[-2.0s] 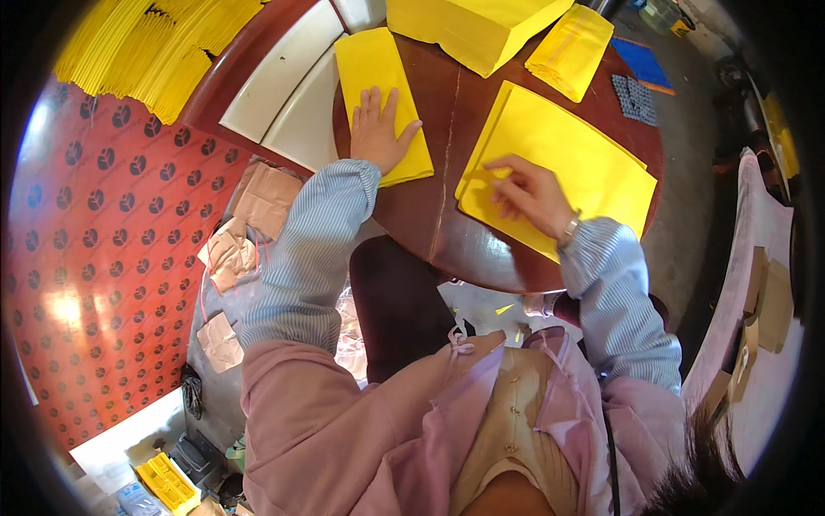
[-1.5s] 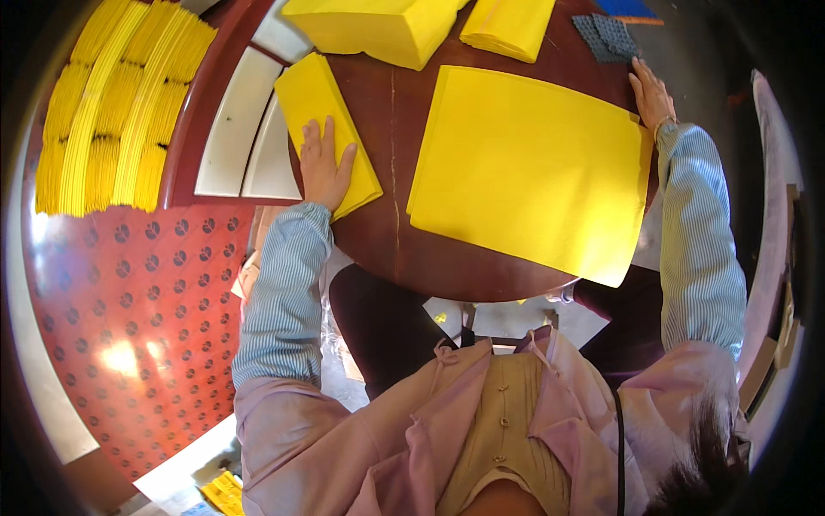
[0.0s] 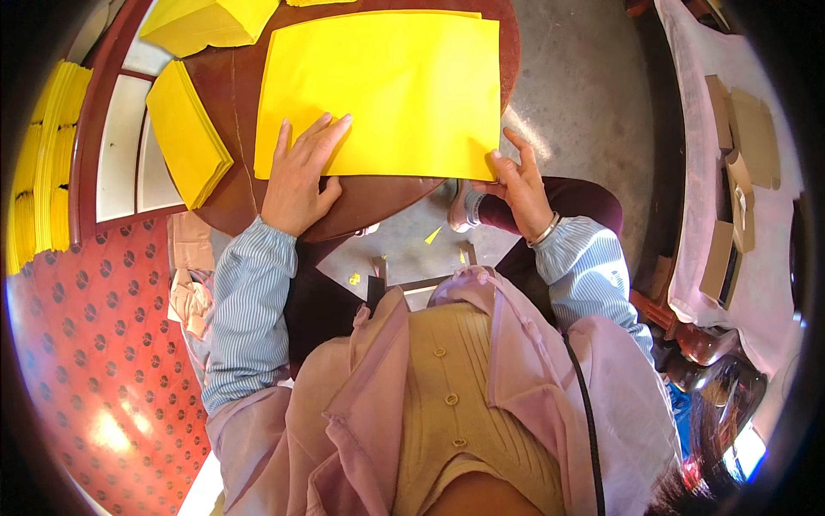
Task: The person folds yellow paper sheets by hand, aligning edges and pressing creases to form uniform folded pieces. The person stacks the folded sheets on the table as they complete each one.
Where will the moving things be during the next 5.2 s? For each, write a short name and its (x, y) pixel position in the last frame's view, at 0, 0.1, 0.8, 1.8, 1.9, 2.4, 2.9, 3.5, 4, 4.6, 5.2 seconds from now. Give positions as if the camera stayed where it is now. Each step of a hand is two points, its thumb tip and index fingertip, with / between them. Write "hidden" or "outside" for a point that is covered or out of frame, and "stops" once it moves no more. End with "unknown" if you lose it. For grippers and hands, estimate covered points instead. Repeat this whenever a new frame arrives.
stack of flat yellow paper sheets: (380, 93) (377, 90) (369, 69) (371, 69) (371, 68) (370, 66) stops
left hand: (329, 175)/(345, 119) (324, 168)/(340, 113) (386, 138)/(405, 111) (433, 142)/(431, 129) (433, 138)/(427, 129) (427, 139)/(428, 128) (434, 137)/(428, 128) (430, 137)/(427, 127) stops
right hand: (496, 152)/(502, 134) (485, 150)/(497, 121) (492, 153)/(480, 121) (469, 139)/(466, 125) (470, 138)/(468, 123) (468, 137)/(466, 128) stops

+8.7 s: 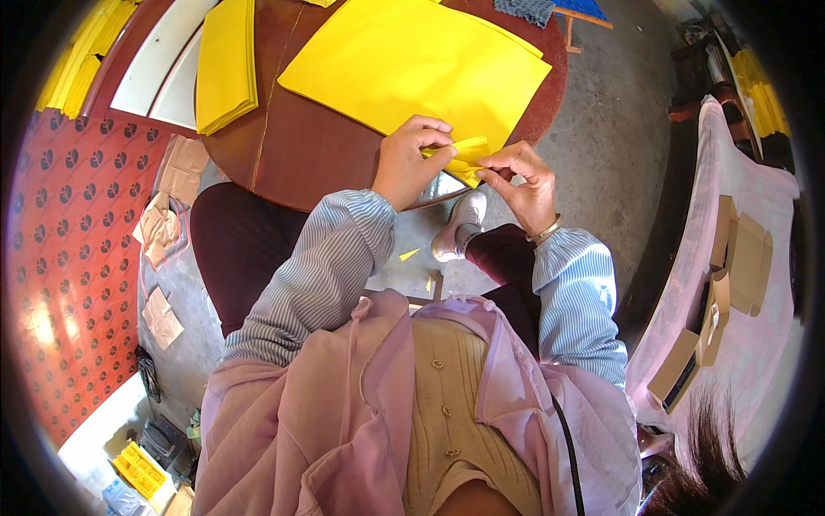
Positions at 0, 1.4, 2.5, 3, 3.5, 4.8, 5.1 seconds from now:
right hand: (480, 175)/(481, 163) (480, 175)/(482, 165) (478, 172)/(484, 165) (482, 166)/(485, 160) (539, 72)/(539, 64) (485, 180)/(480, 167) (483, 174)/(481, 163)

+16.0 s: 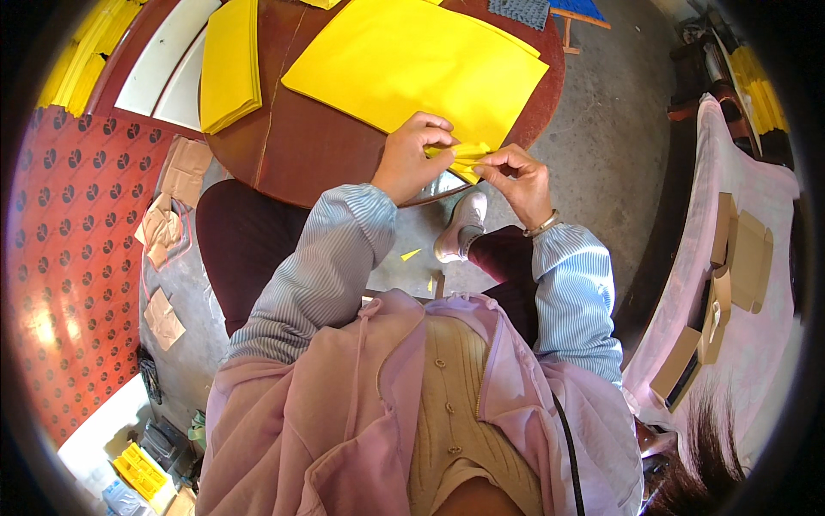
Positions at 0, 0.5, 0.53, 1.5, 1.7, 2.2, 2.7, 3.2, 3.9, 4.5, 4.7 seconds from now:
right hand: (478, 171)/(481, 165) (478, 175)/(486, 161) (479, 175)/(485, 161) (476, 179)/(476, 167) (478, 174)/(478, 165) (477, 172)/(480, 165) (476, 173)/(487, 155) (475, 167)/(482, 157) (528, 28)/(531, 19) (530, 90)/(529, 102) (490, 181)/(490, 167)

